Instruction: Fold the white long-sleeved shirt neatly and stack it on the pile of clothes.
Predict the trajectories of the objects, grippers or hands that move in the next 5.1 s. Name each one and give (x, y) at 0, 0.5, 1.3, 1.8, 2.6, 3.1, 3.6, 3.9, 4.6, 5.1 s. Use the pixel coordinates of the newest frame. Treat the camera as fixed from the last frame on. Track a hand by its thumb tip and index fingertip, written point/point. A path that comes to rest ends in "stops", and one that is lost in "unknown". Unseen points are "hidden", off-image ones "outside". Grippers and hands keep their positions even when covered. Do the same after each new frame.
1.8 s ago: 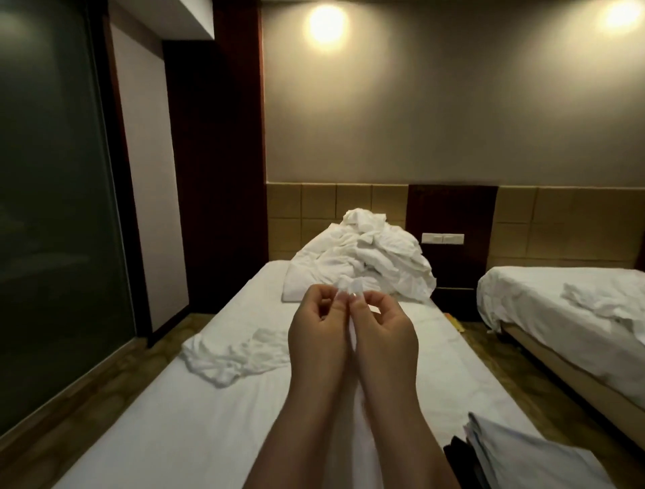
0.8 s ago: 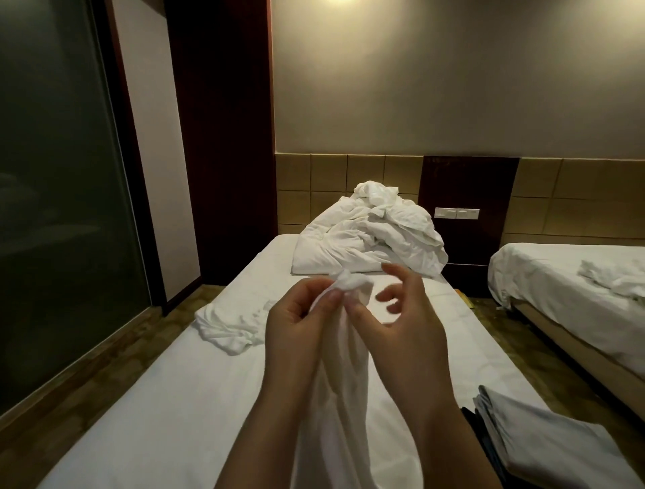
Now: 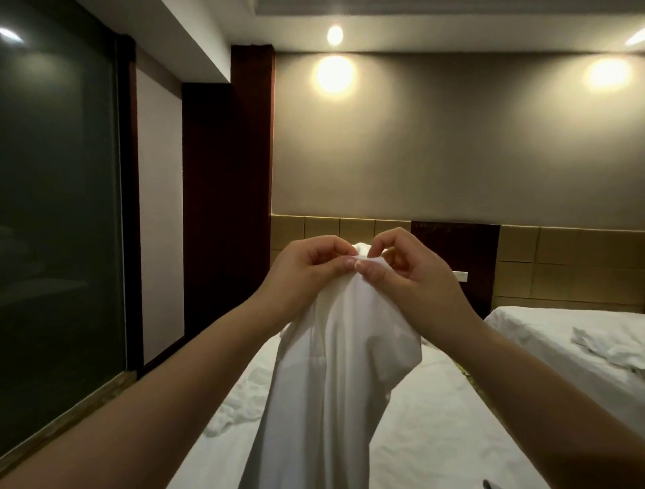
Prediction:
white shirt: (331, 403) (364, 407) (407, 393) (399, 397) (392, 433) (393, 414) (405, 414) (412, 449) (373, 405) (336, 388)
left hand: (357, 259)/(363, 260) (365, 272)/(366, 265) (395, 313)/(383, 325) (345, 298)/(370, 299) (341, 308)/(358, 312) (365, 353)/(356, 356) (359, 364)/(354, 390) (324, 318)/(330, 327) (286, 270)/(293, 275) (256, 263)/(264, 257)
right hand: (350, 256)/(365, 257) (385, 240)/(395, 243) (405, 224)/(408, 225) (414, 231)/(407, 236) (367, 268)/(373, 270) (359, 261)/(362, 261) (384, 258)/(387, 259) (447, 328)/(449, 317) (413, 271)/(425, 273) (396, 244)/(404, 249)

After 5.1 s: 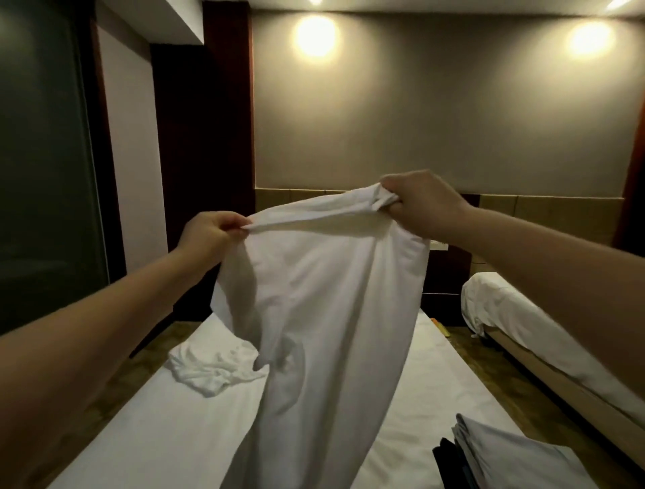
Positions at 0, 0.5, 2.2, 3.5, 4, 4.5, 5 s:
white shirt: (328, 333) (360, 355) (348, 424) (364, 381) (371, 390) (352, 375) (352, 227)
left hand: (248, 224)/(255, 219) (276, 260)/(285, 264) (288, 304)/(290, 318) (247, 272)/(238, 281) (227, 251)/(223, 256) (267, 272)/(271, 278) (273, 193)/(275, 196)
right hand: (380, 201)/(387, 206) (379, 197)/(389, 203) (402, 298)/(401, 307) (428, 232)/(422, 229) (445, 222)/(439, 205) (399, 250)/(397, 247) (413, 171)/(417, 168)

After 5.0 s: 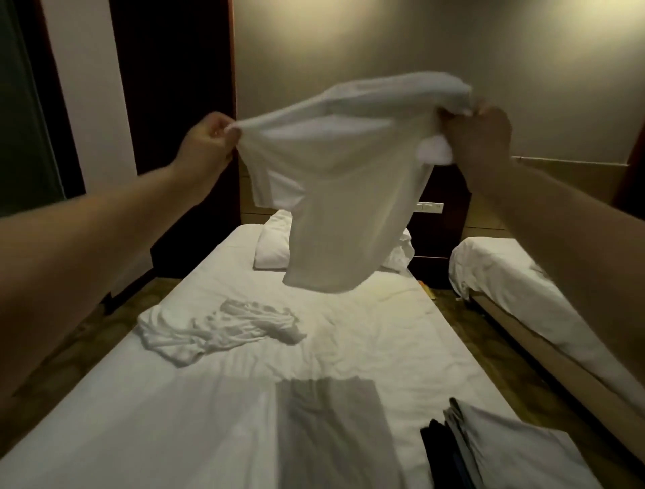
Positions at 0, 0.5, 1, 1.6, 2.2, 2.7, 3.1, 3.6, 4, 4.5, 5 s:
white shirt: (348, 181) outside outside outside outside outside outside (320, 469) (317, 468) (321, 456) (322, 450)
left hand: (239, 128)/(241, 131) outside outside outside outside (274, 467)/(269, 449) (282, 398)/(278, 390) (287, 379)/(288, 378) (285, 375)/(281, 369) (282, 369)/(284, 366) (291, 368)/(288, 372)
right hand: (440, 102)/(443, 100) outside outside outside outside (355, 481)/(355, 465) (352, 406)/(353, 398) (351, 379)/(353, 367) (346, 370)/(340, 368) (348, 370)/(347, 371) (341, 363)/(348, 375)

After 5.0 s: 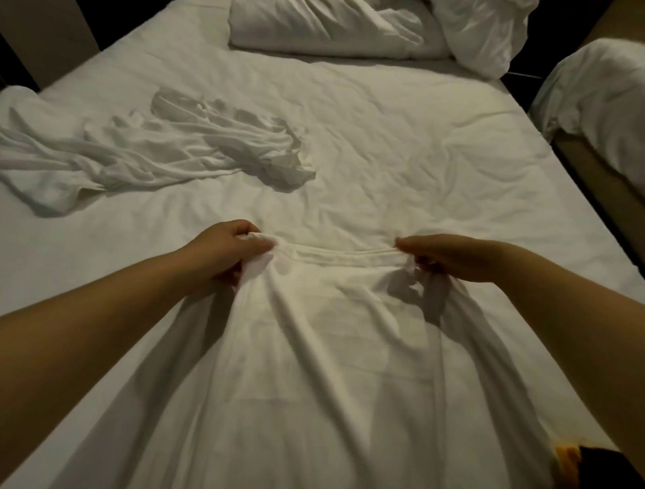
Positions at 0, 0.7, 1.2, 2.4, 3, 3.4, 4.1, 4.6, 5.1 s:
white shirt: (328, 413) (334, 408) (316, 420) (305, 424) outside outside outside outside outside
left hand: (275, 245)/(270, 250) (269, 225)/(275, 224) (279, 250)/(254, 235) (257, 202)/(254, 217) (261, 306)/(250, 300) outside/(203, 459) outside outside outside
right hand: (386, 247)/(392, 266) (406, 244)/(409, 257) (389, 262)/(410, 272) (371, 222)/(391, 223) (373, 286)/(403, 259) (406, 470)/(422, 407) outside outside unknown

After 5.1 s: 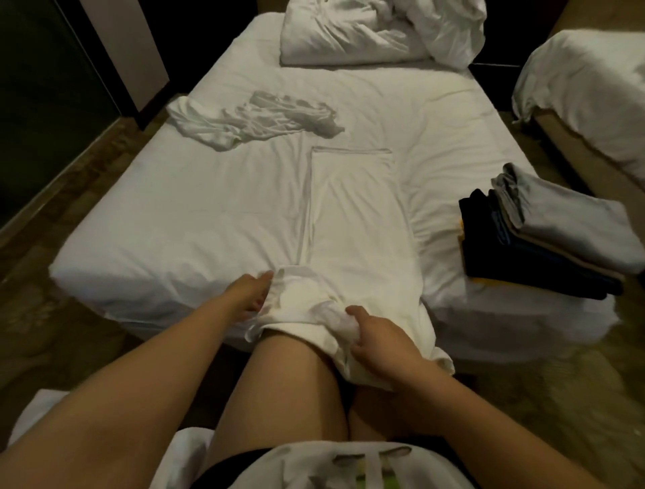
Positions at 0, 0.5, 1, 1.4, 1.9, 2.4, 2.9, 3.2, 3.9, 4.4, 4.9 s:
left hand: (269, 272)/(268, 293) (258, 302)/(255, 297) (267, 312)/(268, 317) (244, 289)/(247, 282) (266, 320)/(266, 301) (291, 306)/(258, 288) (302, 318)/(324, 297) (323, 296)/(310, 269) (322, 286)/(320, 270) (336, 351)/(327, 306) (304, 327)/(319, 311)
right hand: (349, 336)/(345, 301) (328, 346)/(330, 302) (338, 347)/(340, 340) (319, 330)/(327, 328) (352, 369)/(343, 328) (364, 364)/(351, 344) (367, 371)/(354, 351) (367, 370)/(352, 351) (366, 366)/(352, 350) (396, 362)/(382, 336) (424, 343)/(407, 328)

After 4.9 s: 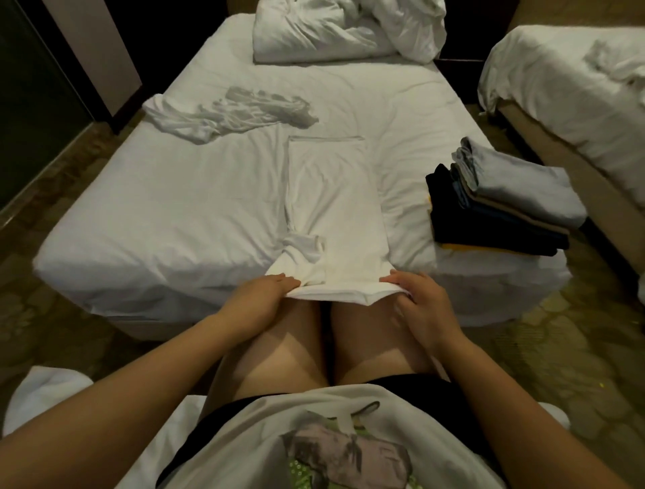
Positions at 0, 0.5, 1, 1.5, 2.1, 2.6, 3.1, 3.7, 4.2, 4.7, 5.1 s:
white shirt: (335, 227) (335, 254) (339, 281) (332, 213) (332, 216) (330, 215) (331, 216) (331, 202) (328, 207) (329, 208) (329, 215)
left hand: (288, 289)/(301, 277) (283, 313)/(307, 297) (291, 357)/(279, 334) (284, 207)/(301, 218) (294, 182)/(302, 182) (293, 170)/(276, 166) (287, 168)/(286, 166) (303, 221)/(282, 205) (287, 250)/(278, 225) (286, 262)/(290, 239) (278, 259)/(276, 258)
right hand: (395, 290)/(380, 281) (395, 317)/(385, 314) (400, 360)/(394, 357) (393, 190)/(385, 185) (354, 170)/(357, 171) (361, 159)/(370, 157) (365, 159)/(371, 159) (365, 226)/(379, 213) (373, 251)/(382, 233) (379, 258)/(373, 248) (382, 251)/(382, 256)

